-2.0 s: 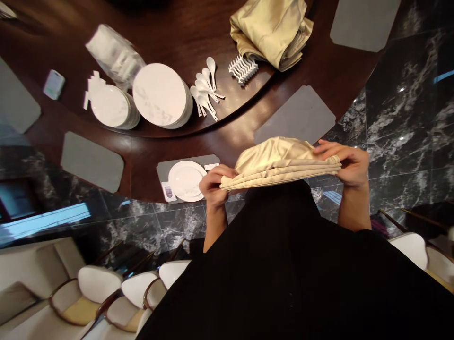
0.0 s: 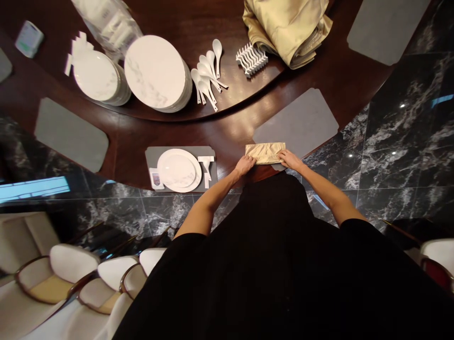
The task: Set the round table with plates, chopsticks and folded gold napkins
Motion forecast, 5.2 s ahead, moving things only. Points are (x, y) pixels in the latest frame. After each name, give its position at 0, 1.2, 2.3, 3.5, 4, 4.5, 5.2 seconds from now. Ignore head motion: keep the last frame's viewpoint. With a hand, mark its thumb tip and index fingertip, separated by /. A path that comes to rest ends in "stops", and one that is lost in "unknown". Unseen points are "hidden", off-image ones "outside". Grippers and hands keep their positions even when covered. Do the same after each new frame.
gold cloth napkin: (265, 152) (266, 152) (262, 158) (257, 165) (259, 164) (254, 166) (260, 167)
left hand: (251, 162)/(255, 162) (255, 164)/(258, 158) (259, 174)/(255, 159) (257, 169)/(249, 160) (258, 170)/(258, 161) (254, 167)/(256, 167) (261, 167)/(260, 163)
right hand: (282, 163)/(277, 160) (280, 160)/(276, 156) (252, 144)/(249, 141) (264, 171)/(258, 158) (264, 166)/(260, 166) (256, 165)/(254, 164) (256, 158)/(255, 159)

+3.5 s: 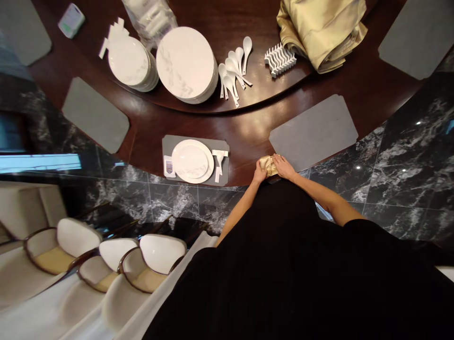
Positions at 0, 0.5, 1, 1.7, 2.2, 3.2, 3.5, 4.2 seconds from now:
gold cloth napkin: (269, 165) (271, 165) (267, 167) (272, 168) (269, 158) (233, 165) (234, 165) (237, 168)
left hand: (269, 169)/(261, 160) (270, 170)/(271, 161) (267, 167)/(268, 167) (273, 168)/(273, 163) (271, 163)/(269, 157) (224, 172)/(222, 166) (224, 170)/(224, 163) (228, 173)/(229, 168)
right hand: (275, 172)/(270, 159) (277, 167)/(272, 167) (268, 165)/(266, 164) (269, 159)/(267, 159) (272, 155)/(271, 156) (230, 173)/(236, 162) (230, 159)/(237, 158) (232, 170)/(240, 162)

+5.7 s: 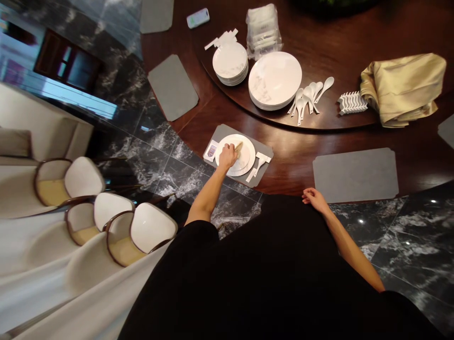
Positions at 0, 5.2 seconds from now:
large white plate: (275, 78) (354, 175)
small white plate: (230, 60) (340, 171)
left hand: (235, 152)/(235, 148) (342, 182)/(339, 184)
right hand: (301, 191)/(304, 192) (371, 158)/(367, 157)

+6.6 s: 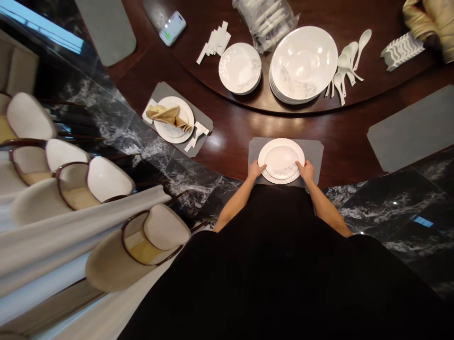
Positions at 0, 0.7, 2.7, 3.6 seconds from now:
wet towel packet: hidden hidden (273, 25) (251, 161)
slim white paper packet: hidden hidden (215, 83) (241, 164)
left hand: (265, 165)/(261, 164) (266, 167)/(263, 165) (215, 93)/(217, 96) (246, 168)/(246, 167)
right hand: (296, 161)/(303, 166) (298, 164)/(305, 169) (272, 40)/(273, 45) (259, 169)/(259, 169)

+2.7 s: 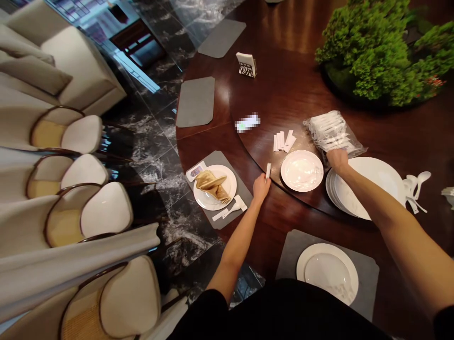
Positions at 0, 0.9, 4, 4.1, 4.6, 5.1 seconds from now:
wet towel packet: (336, 148) (287, 259) (290, 266) stops
slim white paper packet: (268, 171) (271, 257) (278, 245) (277, 246) (279, 250) (300, 268)
left hand: (266, 179)/(267, 181) (276, 264)/(277, 263) (282, 254)/(280, 252) (280, 254)/(279, 252) (281, 259)/(281, 258) unknown
right hand: (331, 155)/(330, 157) (295, 276)/(294, 275) (348, 281)/(346, 271) (347, 281)/(346, 271) (347, 280)/(346, 271) (395, 273)/(390, 266)

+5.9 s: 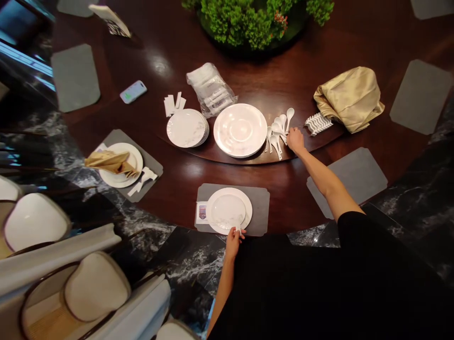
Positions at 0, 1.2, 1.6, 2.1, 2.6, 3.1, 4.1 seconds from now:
slim white paper packet: (238, 226) (239, 228) (240, 227) (246, 228) (253, 213) stops
white ceramic spoon: (284, 135) (257, 194) (262, 196) (263, 209) stops
left hand: (240, 229)/(239, 231) (242, 232)/(241, 234) (243, 234)/(243, 234) (247, 235)/(248, 235) (252, 219)/(255, 218) (254, 222)/(255, 221) (254, 221)/(255, 216)
right hand: (287, 135)/(288, 134) (264, 198)/(263, 196) (266, 202)/(268, 195) (260, 210)/(262, 214) (268, 206)/(267, 202) (267, 204)/(264, 195) (267, 212)/(265, 211)

